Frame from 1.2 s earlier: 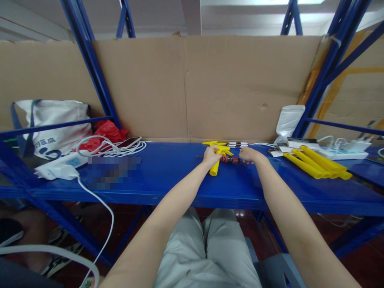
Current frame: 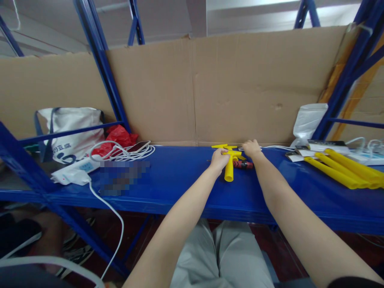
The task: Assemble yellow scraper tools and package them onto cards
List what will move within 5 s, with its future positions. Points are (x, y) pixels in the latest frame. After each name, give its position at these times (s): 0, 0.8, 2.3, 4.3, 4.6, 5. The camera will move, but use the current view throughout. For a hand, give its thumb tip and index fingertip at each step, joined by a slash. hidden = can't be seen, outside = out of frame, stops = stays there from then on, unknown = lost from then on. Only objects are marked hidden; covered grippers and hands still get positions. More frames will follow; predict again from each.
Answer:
assembled yellow scraper: (230, 167) (229, 167) (229, 169) (234, 160) (236, 167) (238, 163)
black and white packaging card: (242, 148) (228, 143) (243, 141) (221, 145) (226, 143) (228, 137)
left hand: (227, 156)/(229, 150) (223, 145)/(226, 147) (232, 158)/(230, 163) (217, 142)/(221, 142) (219, 144)/(224, 145) (209, 133)/(219, 137)
right hand: (246, 147)/(242, 149) (228, 147)/(223, 146) (247, 134)/(249, 137) (230, 144)/(236, 146) (231, 142)/(238, 145) (234, 139)/(241, 143)

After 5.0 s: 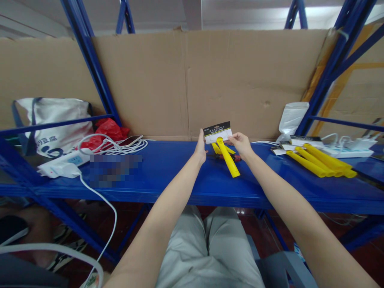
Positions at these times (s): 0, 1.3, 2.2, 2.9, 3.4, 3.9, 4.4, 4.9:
assembled yellow scraper: (227, 157) (239, 163) hidden (286, 166) stops
black and white packaging card: (218, 133) (219, 144) (259, 147) (258, 150) (254, 150) hidden hidden hidden
left hand: (201, 128)/(211, 132) (215, 146)/(215, 138) (215, 145)/(215, 141) (216, 152)/(221, 150) (218, 153)/(222, 152) (220, 155)/(222, 154) (218, 152)/(219, 151) (215, 150)/(214, 151)
right hand: (225, 134)/(231, 138) (223, 150)/(220, 143) (265, 153)/(265, 149) (263, 152)/(265, 148) (249, 149)/(256, 148) (249, 152)/(255, 150) unknown

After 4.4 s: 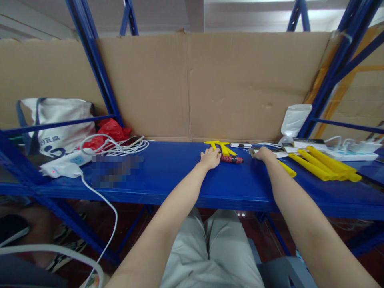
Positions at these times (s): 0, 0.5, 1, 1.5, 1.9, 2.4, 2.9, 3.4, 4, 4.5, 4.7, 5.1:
yellow T-shaped scraper handle: (214, 146) (212, 146) (212, 146) (209, 147) (207, 145) (214, 140) (223, 142) (228, 145) (219, 150) stops
metal scraper blade: hidden (252, 153) (252, 153) (251, 145) (245, 138) (249, 136) (252, 137) (250, 136) (235, 142) (231, 141) (231, 144) (231, 147)
left hand: (219, 154)/(220, 152) (217, 151)/(215, 152) (212, 152)/(211, 150) (208, 151)/(204, 145) (198, 145)/(197, 143) (203, 143)/(203, 139) (212, 144)/(213, 140) (220, 151)/(219, 146) (220, 153)/(220, 149) stops

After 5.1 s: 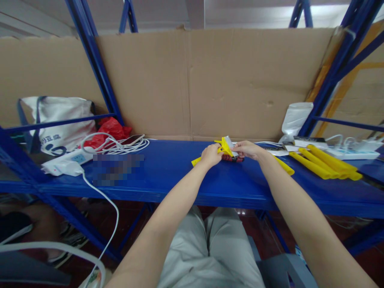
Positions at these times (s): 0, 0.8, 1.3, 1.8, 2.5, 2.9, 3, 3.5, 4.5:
yellow T-shaped scraper handle: (219, 150) (219, 150) (219, 151) (214, 155) (216, 157) (216, 157) stops
metal scraper blade: (231, 146) (231, 146) (231, 147) (231, 150) (237, 152) (237, 152) (237, 152) (229, 152) (230, 152)
left hand: (222, 152)/(221, 148) (222, 152)/(222, 148) (223, 153)/(224, 149) (223, 155)/(229, 149) (228, 155)/(234, 148) (228, 155)/(234, 148) (228, 155)/(233, 147) (222, 155)/(226, 149) (224, 156)/(228, 151)
right hand: (226, 150)/(235, 149) (226, 148)/(234, 149) (227, 151)/(236, 151) (225, 152)/(234, 154) (230, 146)/(234, 147) (231, 146)/(236, 147) (231, 145)/(236, 147) (238, 150)/(236, 152) (239, 152)/(238, 154)

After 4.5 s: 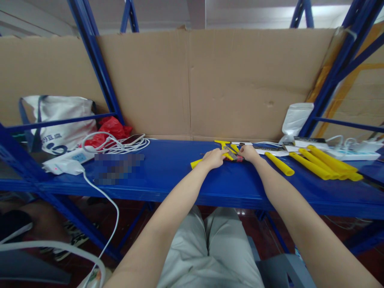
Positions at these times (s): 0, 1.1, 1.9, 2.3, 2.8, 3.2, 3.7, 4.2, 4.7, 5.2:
right hand: (239, 153)/(239, 154) (241, 143)/(242, 141) (228, 144)/(233, 147) (227, 146)/(232, 149) (226, 147)/(234, 148) (229, 145)/(232, 148) (235, 144)/(234, 147) (251, 153)/(246, 151) (250, 152)/(246, 152) (247, 154)/(244, 155)

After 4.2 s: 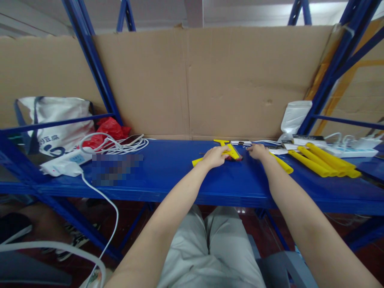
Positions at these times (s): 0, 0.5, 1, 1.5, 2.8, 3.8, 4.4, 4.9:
left hand: (227, 155)/(230, 151) (228, 158)/(231, 153) (228, 158)/(231, 154) (228, 158)/(231, 154) (226, 155)/(230, 151) (220, 155)/(224, 145) stops
right hand: (250, 151)/(245, 150) (250, 151)/(245, 151) (246, 153)/(244, 154) (233, 145)/(233, 146) (230, 146)/(228, 143) (225, 149)/(226, 151) (248, 142)/(244, 142) unknown

